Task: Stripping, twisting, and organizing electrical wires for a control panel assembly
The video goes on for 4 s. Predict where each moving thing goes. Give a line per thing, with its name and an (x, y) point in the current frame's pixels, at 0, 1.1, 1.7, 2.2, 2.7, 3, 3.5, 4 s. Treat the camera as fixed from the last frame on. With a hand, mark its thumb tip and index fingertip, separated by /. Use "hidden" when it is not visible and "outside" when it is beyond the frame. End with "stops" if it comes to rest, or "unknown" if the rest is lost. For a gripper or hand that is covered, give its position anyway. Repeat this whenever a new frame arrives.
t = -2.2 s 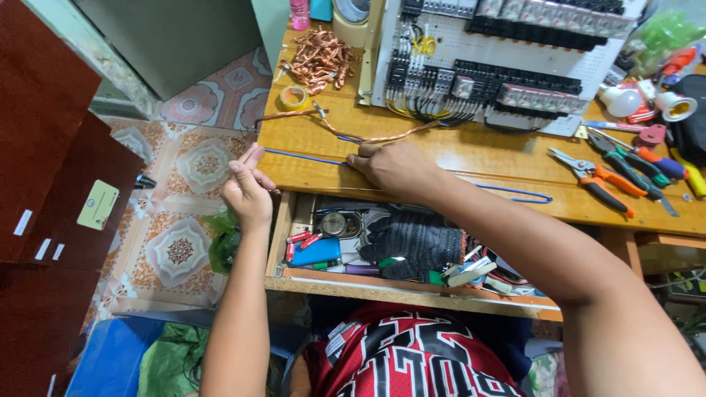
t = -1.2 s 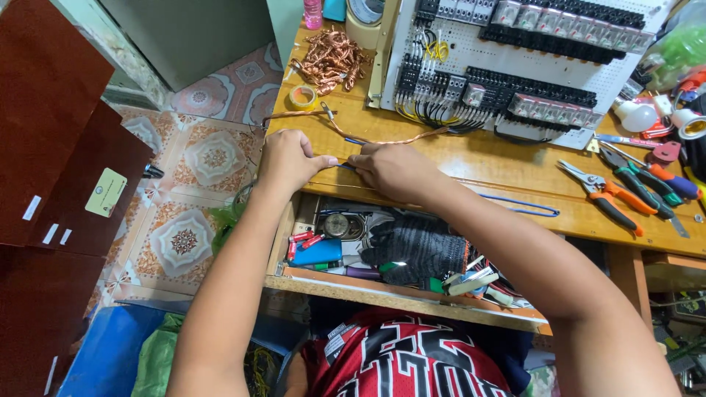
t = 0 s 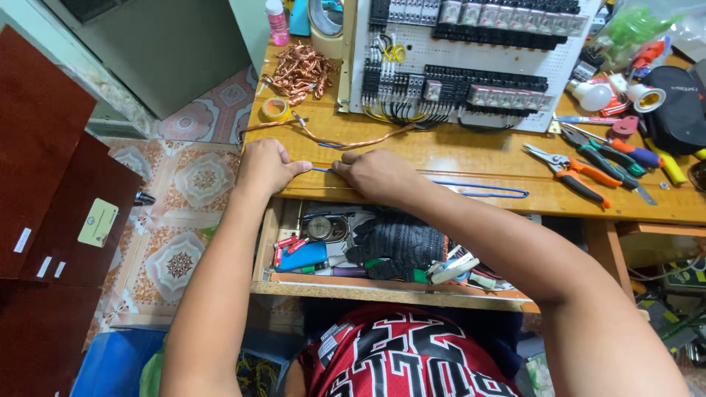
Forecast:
thin bare copper strand: hidden (329, 187) (317, 189) (311, 189) (316, 189) stops
right hand: (351, 176)/(343, 174) (346, 174)/(340, 171) (348, 175)/(343, 173) (355, 176)/(346, 172) (366, 177)/(355, 171) (358, 176)/(358, 176) stops

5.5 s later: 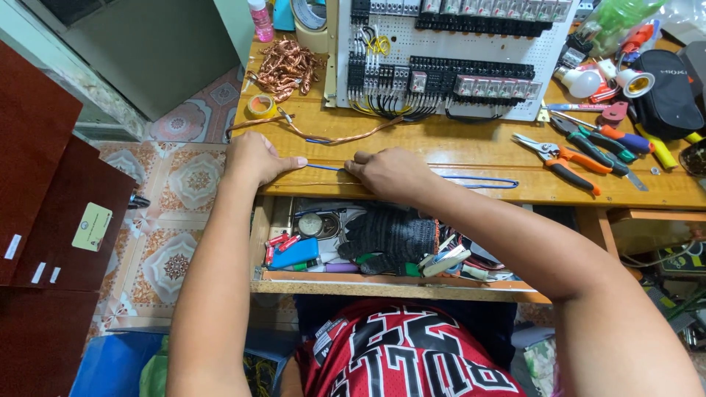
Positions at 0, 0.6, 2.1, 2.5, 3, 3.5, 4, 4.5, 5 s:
long blue insulated wire: (336, 169) (358, 170) (349, 171) (351, 169) (349, 169) (352, 168) (351, 167) (353, 167) (370, 171)
thin bare copper strand: (309, 184) (313, 183) (320, 175) (323, 168) (346, 178) stops
left hand: (303, 165)/(276, 164) (305, 167)/(277, 165) (309, 174)/(285, 183) (311, 147)/(329, 158) (343, 162)/(326, 165) (342, 164)/(329, 167) (341, 164)/(327, 166) (343, 164)/(327, 168) (347, 166)/(329, 168)
right hand: (365, 174)/(354, 168) (382, 173)/(371, 166) (374, 176)/(365, 172) (375, 175)/(372, 174) (373, 176)/(371, 175) (373, 174)/(371, 174) (377, 173)/(372, 174) (378, 171)/(373, 172) (395, 173)/(389, 170)

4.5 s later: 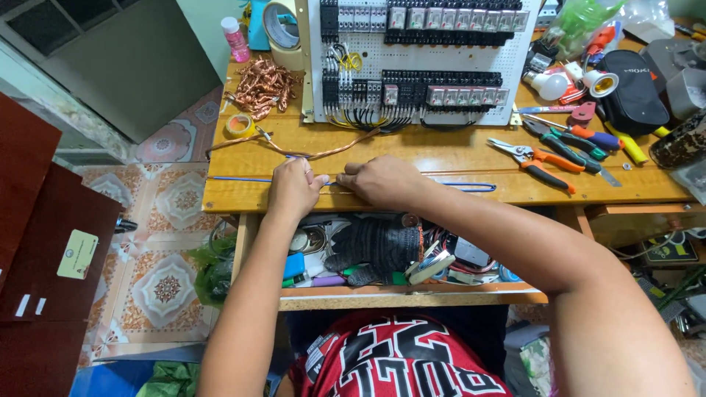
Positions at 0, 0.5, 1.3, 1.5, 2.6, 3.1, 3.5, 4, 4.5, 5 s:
long blue insulated wire: (332, 182) (349, 185) (337, 181) (336, 182) (341, 181) (346, 181) (348, 184) stops
left hand: (323, 179)/(306, 184) (327, 182)/(308, 184) (325, 182)/(308, 185) (324, 181)/(308, 185) (333, 182)/(309, 183) (339, 183)/(310, 182) stops
right hand: (355, 186)/(351, 187) (373, 186)/(367, 183) (354, 186)/(359, 185) (354, 187)/(361, 186) (361, 184)/(356, 185) (366, 186)/(361, 185) (368, 188)/(369, 187) (367, 186)/(369, 187) (371, 188)/(369, 188) (379, 189)/(373, 185)

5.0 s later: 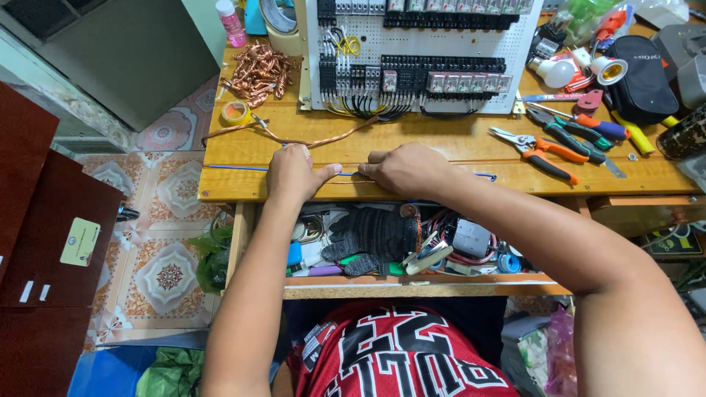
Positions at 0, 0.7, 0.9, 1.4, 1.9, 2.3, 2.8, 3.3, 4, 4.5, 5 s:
dark utility knife blade: (361, 178) (365, 177) (365, 178) (373, 177) (382, 176) (376, 176) hidden hidden (380, 177) (388, 177) (400, 177)
right hand: (377, 178)/(372, 174) (376, 178)/(376, 176) (378, 179)/(378, 176) (381, 178)/(376, 175) (400, 179)/(390, 174) (386, 178)/(385, 175) (384, 176)/(384, 175) (384, 174)/(382, 174) (397, 173)/(390, 173) (403, 177)/(399, 175) (413, 175)/(408, 174)

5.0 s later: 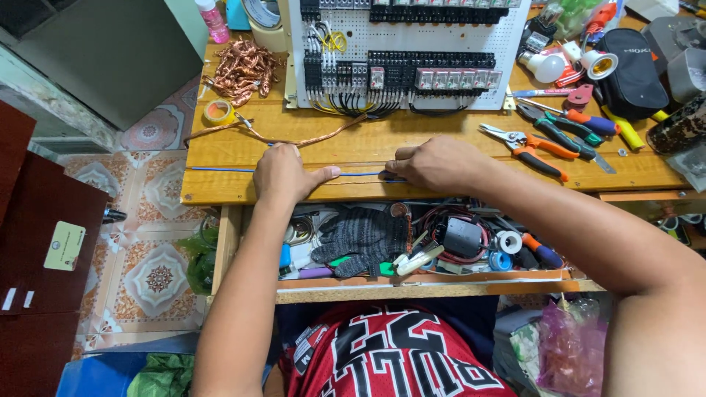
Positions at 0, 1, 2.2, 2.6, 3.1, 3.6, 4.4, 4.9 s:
left hand: (335, 176)/(295, 169) (340, 172)/(316, 172) (332, 201)/(301, 196) (338, 187)/(294, 188) (326, 166)/(296, 178) (324, 162)/(300, 174) stops
right hand: (402, 174)/(397, 172) (413, 174)/(410, 172) (414, 175)/(402, 168) (415, 176)/(400, 167) (416, 174)/(405, 167) stops

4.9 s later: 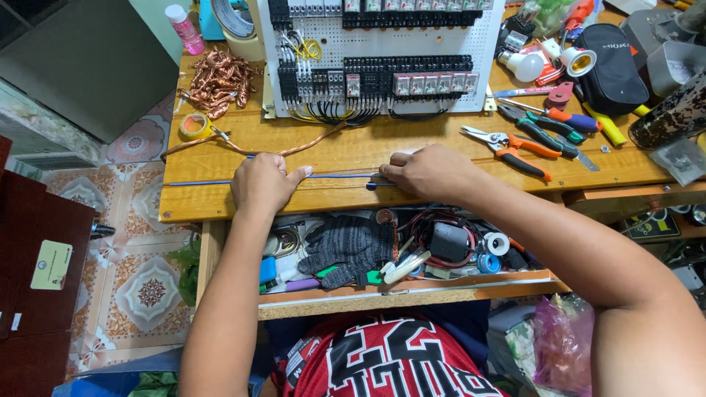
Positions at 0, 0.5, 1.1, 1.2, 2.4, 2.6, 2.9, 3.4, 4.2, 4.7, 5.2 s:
long blue insulated wire: (322, 176) (325, 174) (328, 178) (325, 179) (336, 181) (336, 180) (338, 182) (337, 181) (338, 182) (336, 184) (349, 184)
thin bare copper strand: (320, 187) (321, 186) (325, 193) (322, 189) (350, 320) (342, 327) (332, 277) (363, 275) (362, 259) (330, 225) (352, 221)
dark utility knife blade: hidden hidden hidden hidden (411, 193) (412, 189) (419, 184) (420, 180) (425, 168) stops
left hand: (304, 172)/(283, 185) (305, 172)/(282, 186) (313, 180)/(289, 184) (313, 179)/(290, 181) (391, 215)/(387, 195) (385, 204)/(375, 210) (377, 215)/(366, 224) (366, 208)/(373, 226) (376, 184)/(381, 196) (333, 230)/(307, 249) (342, 185)/(323, 201)
right hand: (400, 180)/(392, 173) (403, 177)/(387, 166) (398, 181)/(395, 177) (392, 181)/(389, 176) (414, 209)/(420, 200) (415, 209)/(421, 198) (414, 206)/(417, 195) (415, 208)/(415, 199) (419, 175)/(420, 186) (416, 184)/(422, 194) (420, 183)/(426, 199)

